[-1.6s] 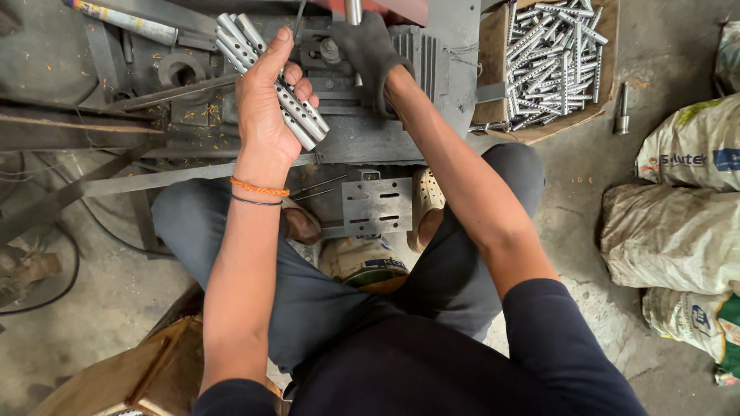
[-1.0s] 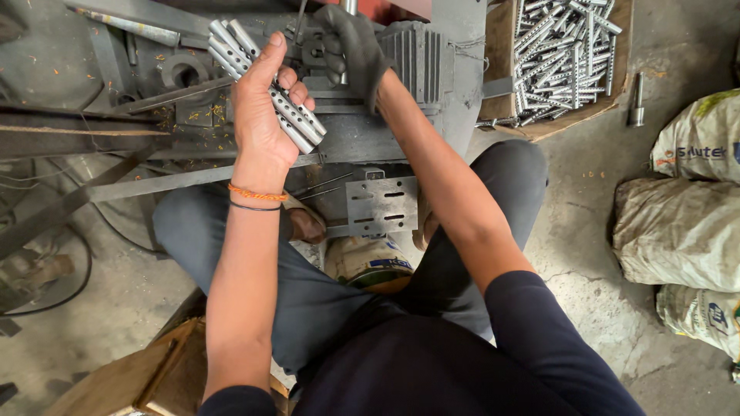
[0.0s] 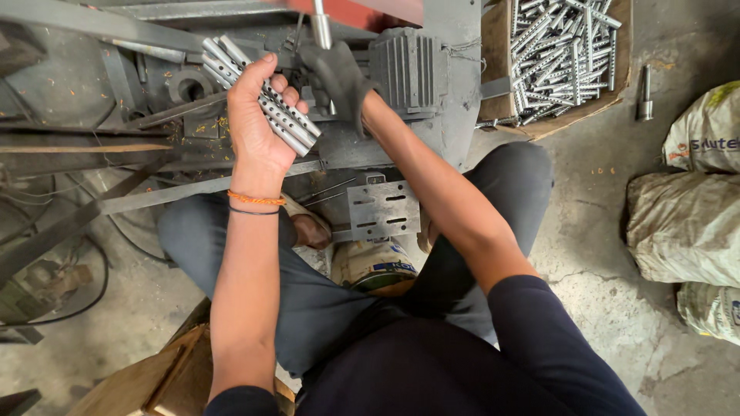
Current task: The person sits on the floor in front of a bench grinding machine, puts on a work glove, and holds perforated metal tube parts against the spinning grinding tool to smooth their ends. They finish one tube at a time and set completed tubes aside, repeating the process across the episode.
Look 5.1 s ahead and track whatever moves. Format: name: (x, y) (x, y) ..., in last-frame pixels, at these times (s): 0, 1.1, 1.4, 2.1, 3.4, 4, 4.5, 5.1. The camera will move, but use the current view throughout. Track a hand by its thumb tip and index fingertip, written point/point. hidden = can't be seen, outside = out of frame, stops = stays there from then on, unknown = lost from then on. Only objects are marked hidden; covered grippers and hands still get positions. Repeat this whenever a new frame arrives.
bunch of perforated metal tubes: (261, 95) (219, 130) (230, 125) (243, 127) (271, 129) (259, 130) (252, 127) (235, 118)
steel holder rod with collar: (323, 32) (485, 118) (429, 176) (378, 243) (343, 112) (335, 114) (331, 105) (323, 69)
perforated metal tube: hidden hidden hidden (257, 118) (332, 44) (325, 50) (322, 47) (315, 26)
left hand: (268, 57)/(265, 70) (185, 82)/(216, 111) (197, 82)/(222, 99) (198, 94)/(200, 113) (272, 84)/(279, 108) (259, 83)/(267, 109) (249, 80)/(259, 104) (229, 69)/(244, 96)
right hand: (300, 50)/(310, 65) (500, 75)/(500, 100) (424, 190)/(419, 202) (368, 262)/(372, 246) (327, 129)/(335, 126) (318, 132)/(326, 127) (315, 122)/(325, 123) (304, 87)/(314, 95)

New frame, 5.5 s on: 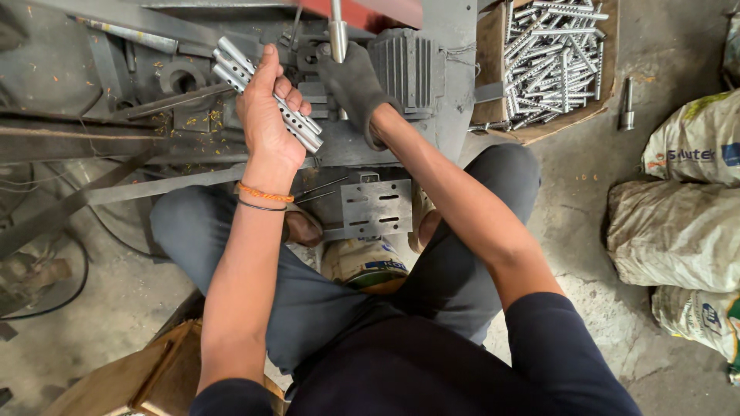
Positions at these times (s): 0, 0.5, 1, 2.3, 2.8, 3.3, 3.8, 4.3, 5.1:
bunch of perforated metal tubes: (268, 95) (269, 97) (270, 101) (263, 95) (265, 99) (265, 99) (258, 106) (306, 112) (260, 119)
steel holder rod with collar: (338, 40) (336, 20) (335, 14) (338, 9) (337, 12) (326, 29) (343, 98) (373, 143) (492, 221)
perforated metal tube: (335, 9) hidden hidden hidden hidden (322, 3) (330, 49) (338, 107) (267, 113)
left hand: (267, 46)/(275, 72) (267, 50)/(275, 76) (270, 54)/(277, 78) (259, 49)/(268, 78) (262, 52)/(270, 79) (264, 52)/(271, 77) (269, 62)/(266, 84) (295, 121)/(296, 101) (285, 112)/(254, 100)
right hand: (319, 50)/(327, 63) (310, 36)/(317, 45) (308, 12)/(316, 40) (313, 21)/(319, 38) (313, 23)/(320, 39) (304, 48)/(314, 65) (325, 115)/(339, 132) (361, 170)/(377, 175) (483, 234)/(476, 225)

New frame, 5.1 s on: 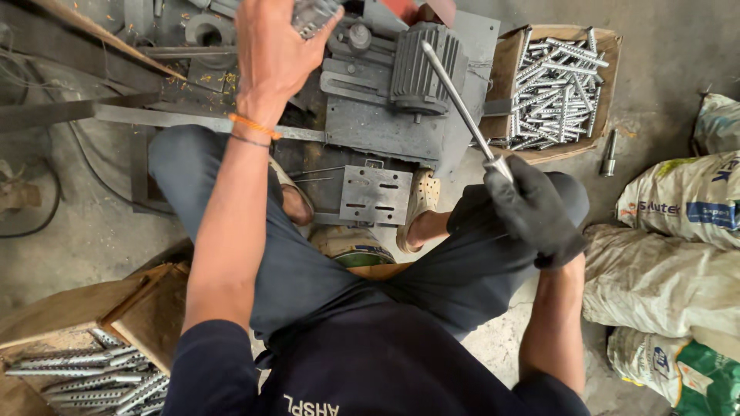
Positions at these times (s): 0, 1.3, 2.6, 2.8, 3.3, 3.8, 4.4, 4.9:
bunch of perforated metal tubes: (310, 16) (353, 72) (333, 22) (336, 11) outside outside (288, 3) (288, 9)
steel holder rod with collar: (497, 169) (397, 130) (392, 23) outside outside outside outside outside
perforated metal tube: (318, 12) (387, 53) outside outside outside outside hidden hidden
left hand: (333, 17)/outside (394, 55)/(400, 54) outside/(344, 12) outside outside outside outside outside
right hand: (488, 178)/(481, 175) (374, 140)/(376, 148) (366, 24)/(366, 44) (364, 19)/(362, 33) outside outside outside outside

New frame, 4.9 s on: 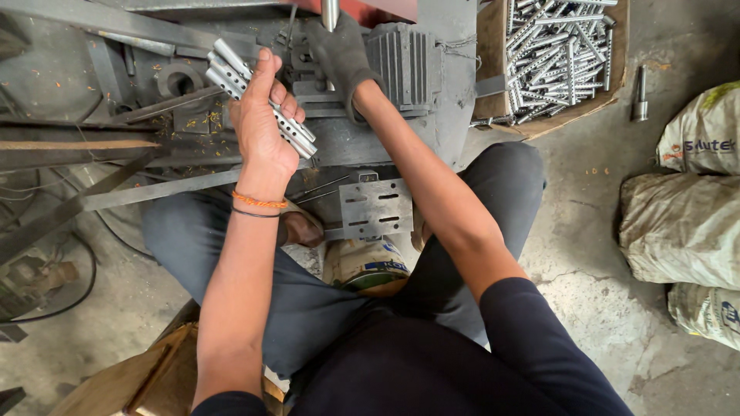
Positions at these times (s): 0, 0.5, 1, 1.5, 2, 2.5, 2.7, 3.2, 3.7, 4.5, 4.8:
bunch of perforated metal tubes: (261, 98) (261, 99) (260, 99) (259, 100) (242, 113) (237, 124) (247, 133) (238, 142) (290, 140) (318, 139) (328, 139)
steel holder rod with collar: (330, 15) (337, 14) (335, 15) (327, 54) (390, 100) (478, 158) (447, 173) (383, 234) (369, 173) (347, 101) (355, 102)
perforated metal tube: hidden hidden hidden hidden hidden hidden hidden (252, 116) (343, 113) (336, 35) (347, 34)
left hand: (264, 53)/(276, 65) (261, 52)/(274, 66) (262, 52)/(274, 68) (259, 56)/(272, 72) (244, 78)/(251, 87) (246, 100)/(248, 86) (239, 97)/(247, 92) (221, 101)/(231, 104) (310, 116)/(314, 107) (344, 112)/(342, 117) (348, 117)/(349, 123)
right hand: (309, 22)/(316, 31) (312, 19)/(317, 27) (312, 18)/(318, 26) (308, 68)/(313, 71) (372, 110)/(378, 119) (458, 153)/(463, 159) (429, 180)/(428, 187) (369, 251)/(376, 234) (350, 193)/(356, 183) (326, 120)/(332, 114) (332, 121)/(342, 114)

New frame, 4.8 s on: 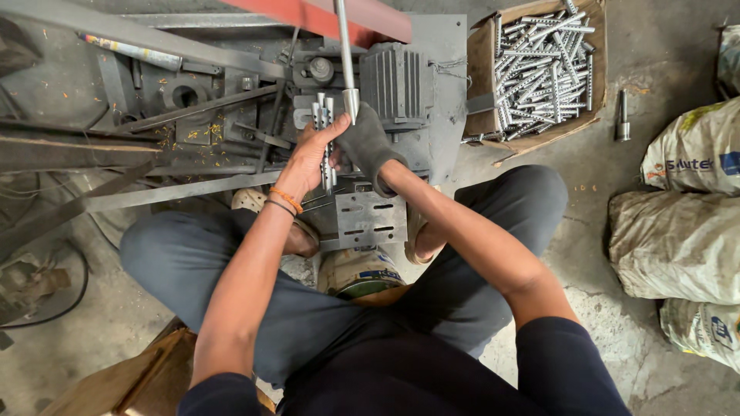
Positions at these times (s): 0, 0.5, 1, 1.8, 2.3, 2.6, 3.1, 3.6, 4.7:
bunch of perforated metal tubes: (325, 139) (319, 136) (316, 136) (303, 120) (305, 101) (304, 87) (303, 70) (298, 65) (294, 67)
steel holder rod with collar: (351, 105) (344, 98) (340, 96) (331, 74) (333, 55) (330, 38) (329, 26) (327, 18) (327, 13)
perforated metal tube: (345, 42) (339, 39) (335, 37) (326, 26) (331, 20) (328, 13) hidden hidden hidden
left hand: (344, 118)/(345, 125) (340, 116)/(337, 117) (336, 114)/(335, 119) (327, 92)/(324, 102) (328, 70)/(325, 83) (326, 52)/(321, 64) (325, 34)/(319, 57) (317, 22)/(311, 55) (313, 27)/(299, 59)
right hand: (329, 123)/(339, 117) (323, 117)/(333, 115) (321, 118)/(333, 116) (311, 99)/(317, 102) (312, 75)/(318, 80) (311, 62)/(314, 64) (311, 51)/(313, 53) (307, 29)/(308, 46) (299, 5)/(293, 31)

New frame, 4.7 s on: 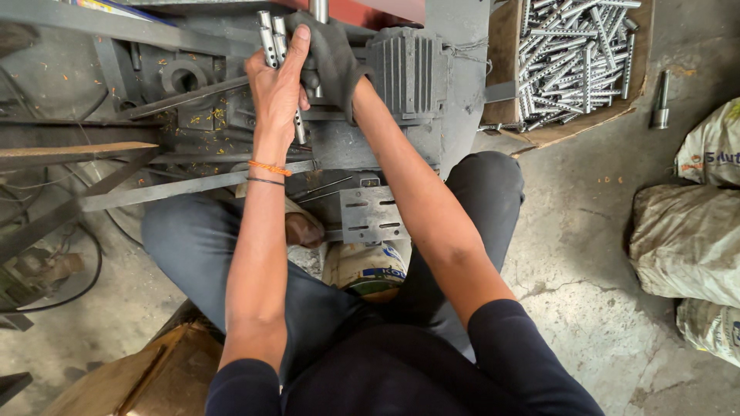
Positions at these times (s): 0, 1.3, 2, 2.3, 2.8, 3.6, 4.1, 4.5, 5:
bunch of perforated metal tubes: (283, 74) (280, 128) (284, 163) (276, 158) (264, 172) (229, 172) (295, 172) (308, 163) (320, 167)
steel holder rod with collar: (319, 12) (311, 66) (312, 98) (316, 106) (349, 175) (400, 234) (382, 219) (358, 151) (347, 116)
perforated metal tube: hidden (309, 12) (305, 44) (294, 69) (294, 153) (242, 135) (332, 156) (336, 90) (339, 62)
left hand: (302, 30)/(290, 63) (297, 90)/(292, 124) (297, 126)/(296, 152) (291, 128)/(292, 152) (262, 166)/(251, 145) (200, 125)/(213, 144) (316, 146)/(332, 143) (335, 139)/(340, 139) (327, 135)/(332, 147)
right hand: (286, 4)/(281, 33) (286, 76)/(289, 96) (292, 113)/(298, 139) (301, 126)/(310, 132) (346, 193)/(344, 174) (384, 255)/(391, 248) (362, 239)/(378, 242) (332, 168)/(337, 169) (324, 129)/(334, 131)

